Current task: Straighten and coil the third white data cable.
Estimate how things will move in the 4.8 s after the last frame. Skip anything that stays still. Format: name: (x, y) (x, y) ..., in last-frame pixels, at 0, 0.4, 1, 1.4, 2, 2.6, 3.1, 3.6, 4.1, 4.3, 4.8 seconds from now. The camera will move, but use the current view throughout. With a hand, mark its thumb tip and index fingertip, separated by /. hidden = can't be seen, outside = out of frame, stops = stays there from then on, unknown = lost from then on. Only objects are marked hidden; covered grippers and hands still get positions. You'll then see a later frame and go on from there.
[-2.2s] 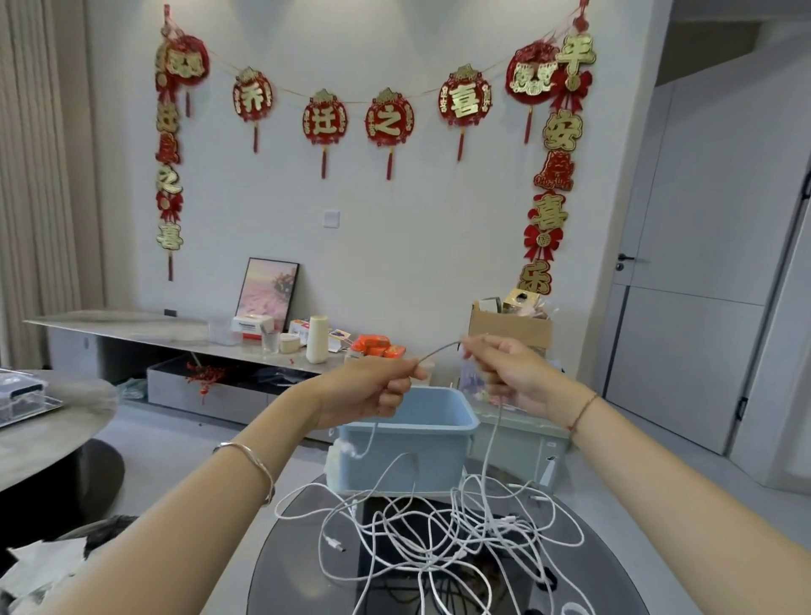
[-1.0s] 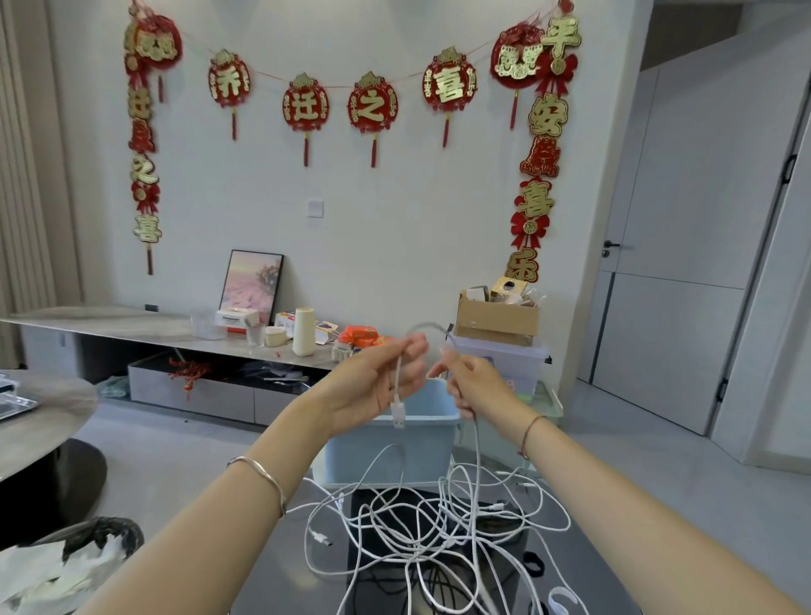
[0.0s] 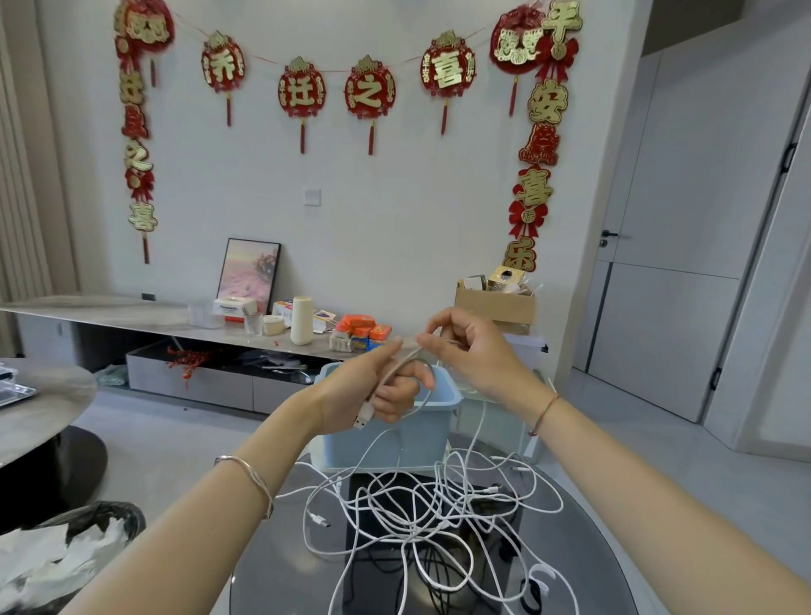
white data cable: (405, 359) (423, 373) (393, 328) (385, 371) (426, 384) (386, 342) (419, 385) (403, 354) (377, 371) (373, 363) (419, 402)
left hand: (414, 344)/(431, 387) (409, 344)/(408, 376) (364, 314)/(391, 307) (384, 327)/(401, 326) (423, 373)/(450, 407) (378, 294)/(401, 295) (414, 362)/(441, 388) (386, 321)/(422, 321) (382, 325)/(396, 329) (391, 358)/(396, 369) (418, 356)/(443, 405)
right hand: (418, 337)/(424, 338) (418, 335)/(439, 371) (419, 390)/(416, 400) (393, 412)/(408, 419) (417, 342)/(444, 370) (436, 404)/(426, 427) (420, 342)/(449, 379) (445, 344)/(438, 385) (392, 416)/(401, 426) (393, 410)/(399, 415) (427, 368)/(439, 369)

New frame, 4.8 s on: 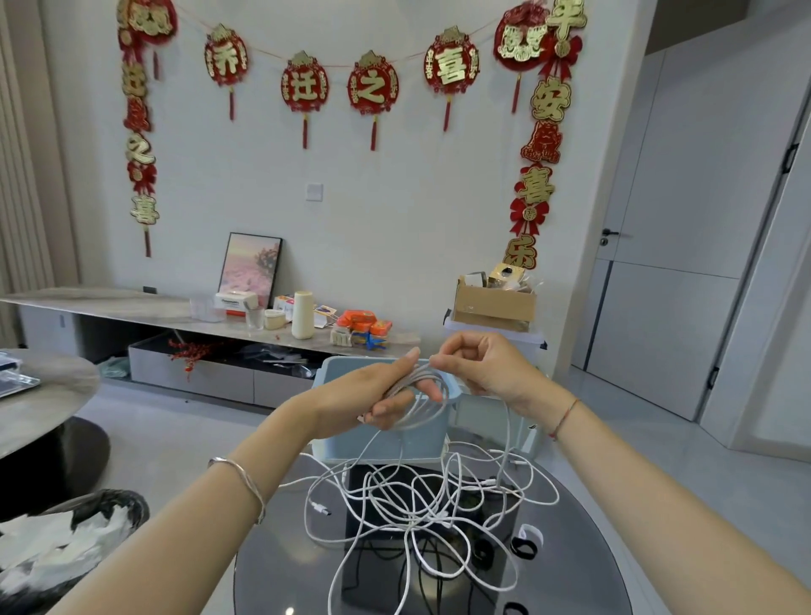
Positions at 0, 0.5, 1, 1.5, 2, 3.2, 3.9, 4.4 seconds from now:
white data cable: (421, 393) (389, 348) (387, 358) (433, 391) (383, 352) (474, 389) (466, 342) (467, 254)
left hand: (420, 348)/(444, 396) (368, 309)/(397, 306) (410, 358)/(410, 375) (433, 356)/(421, 391) (369, 311)/(396, 310) (480, 356)/(468, 378) (451, 301)/(464, 337) (446, 212)/(456, 240)
right hand: (428, 360)/(440, 362) (413, 380)/(405, 381) (394, 407)/(409, 428) (443, 329)/(460, 361) (421, 386)/(409, 399) (504, 394)/(502, 396) (518, 302)/(514, 297) (521, 228)/(518, 228)

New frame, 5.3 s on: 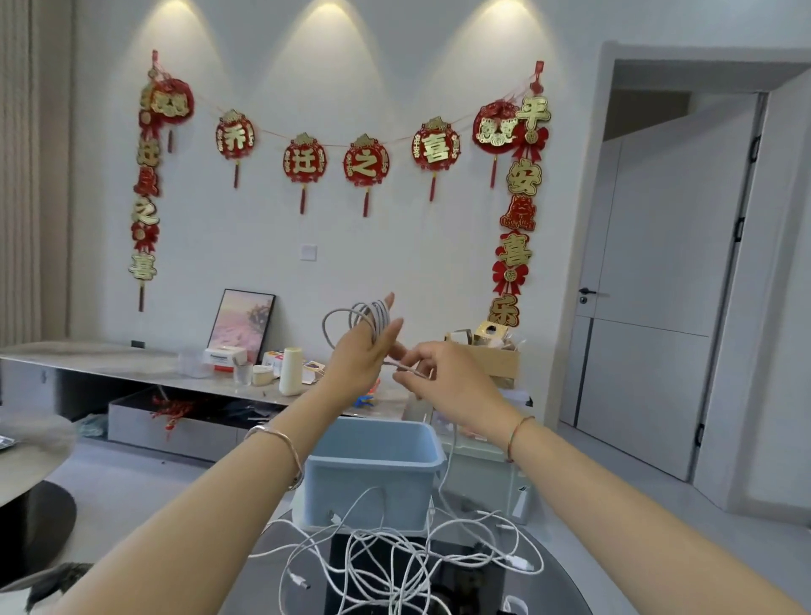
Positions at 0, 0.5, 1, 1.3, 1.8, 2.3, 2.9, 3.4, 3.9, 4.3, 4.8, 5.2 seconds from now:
white data cable: (370, 320) (422, 398) (370, 371) (378, 380) (385, 406) (405, 367) (386, 407) (406, 439) (390, 414) (384, 423) (389, 438) (397, 459)
left hand: (399, 320)/(402, 300) (416, 360)/(410, 392) (354, 321)/(376, 320) (407, 391)/(409, 392) (389, 370)/(368, 399) (389, 333)/(384, 351) (390, 363)/(406, 369) (400, 393)/(404, 438) (376, 379)/(358, 409) (369, 372)/(394, 370) (401, 402)/(420, 406) (420, 441)/(416, 491)
right hand: (396, 369)/(398, 369) (441, 346)/(451, 372) (407, 430)/(392, 424) (400, 428)/(398, 430) (437, 401)/(430, 405) (442, 366)/(428, 365) (391, 435)/(407, 431) (413, 402)/(428, 408) (444, 403)/(448, 389) (386, 457)/(395, 460) (396, 471)/(405, 458) (386, 487)/(410, 375)

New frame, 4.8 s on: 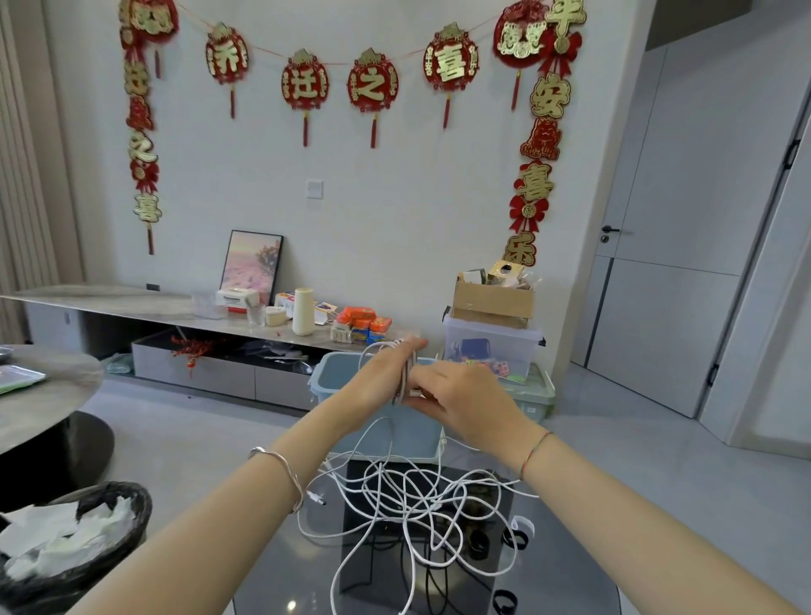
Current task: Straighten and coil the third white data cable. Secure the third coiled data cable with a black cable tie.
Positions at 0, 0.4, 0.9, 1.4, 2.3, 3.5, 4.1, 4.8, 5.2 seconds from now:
white data cable: (399, 368) (408, 388) (423, 415) (429, 473) (464, 529) (436, 530) (424, 531) stops
black cable tie: (504, 601) (504, 601) (504, 601) (504, 601) (504, 601) (445, 490) (434, 500) (425, 504) (430, 506)
left hand: (412, 332)/(432, 337) (432, 370)/(428, 418) (432, 367)/(417, 406) (434, 425)/(434, 455) (458, 487)/(454, 517) (433, 483)/(421, 521) (429, 498)/(416, 522) (418, 494)/(411, 522) (427, 505)/(413, 523)
right hand: (407, 399)/(417, 387) (397, 415)/(421, 303) (424, 372)/(407, 394) (437, 422)/(455, 445) (529, 483)/(525, 504) (448, 485)/(446, 486) (436, 489)/(430, 483) (423, 511)/(424, 497) (437, 496)/(430, 501)

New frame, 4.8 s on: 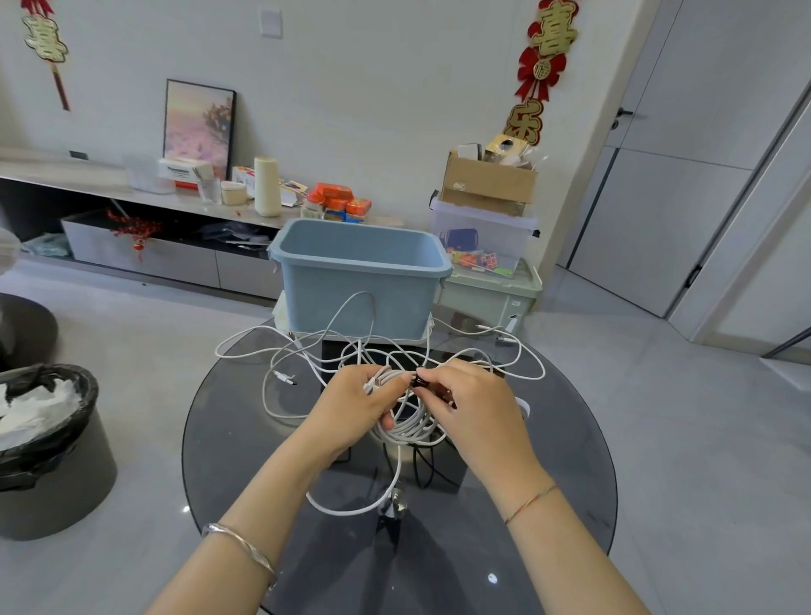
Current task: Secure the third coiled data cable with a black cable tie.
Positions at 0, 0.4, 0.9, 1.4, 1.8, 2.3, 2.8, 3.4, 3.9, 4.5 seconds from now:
white data cable: (411, 410) (409, 411) (412, 412) (417, 415) (414, 419) (419, 425) (438, 447) (418, 431) (425, 450) (412, 410)
black cable tie: (418, 380) (424, 383) (428, 383) (433, 386) (448, 381) (468, 373) (461, 377) (452, 382) (440, 390) (411, 377)
left hand: (409, 370)/(399, 401) (420, 382)/(403, 402) (419, 383)/(400, 402) (427, 388)/(404, 411) (429, 394)/(413, 417) (429, 391)/(408, 415) (437, 398)/(434, 429) (423, 387)/(425, 408) (431, 403)/(451, 414) (408, 362)/(392, 391)
right hand: (415, 388)/(416, 373) (432, 372)/(424, 378) (435, 373)/(428, 378) (444, 367)/(435, 380) (474, 355)/(459, 367) (467, 375)/(463, 359) (439, 401)/(440, 389) (444, 370)/(431, 384) (435, 371)/(423, 384) (409, 398)/(408, 392)

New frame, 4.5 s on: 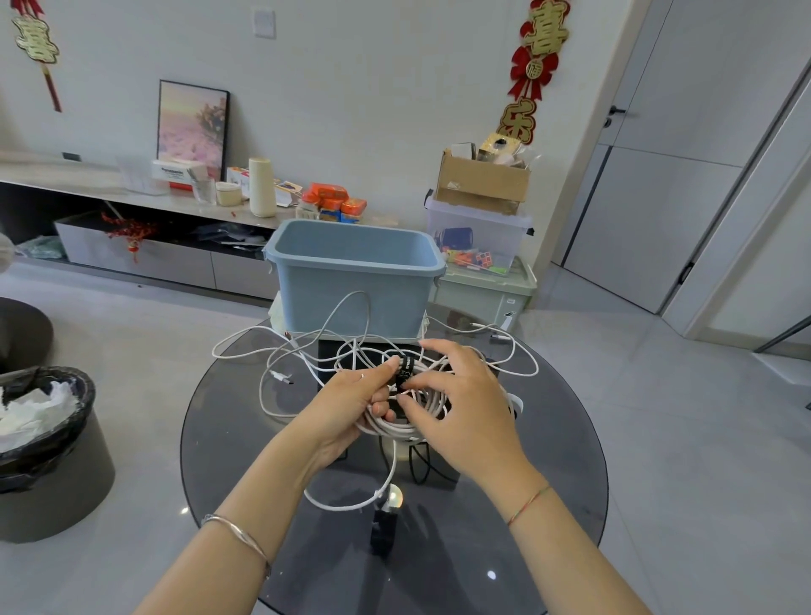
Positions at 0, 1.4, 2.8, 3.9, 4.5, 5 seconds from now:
white data cable: (405, 406) (402, 422) (413, 428) (410, 411) (409, 415) (411, 419)
black cable tie: (404, 374) (412, 378) (433, 379) (417, 372) (412, 378) (410, 381)
left hand: (402, 359)/(386, 388) (405, 373)/(409, 400) (424, 396)/(424, 410) (414, 375)/(410, 396) (406, 370)/(404, 403) (405, 372)/(412, 389)
right hand: (402, 394)/(402, 389) (409, 386)/(414, 393) (442, 359)/(439, 356) (435, 364)/(420, 366) (425, 372)/(410, 370) (423, 375)/(408, 375)

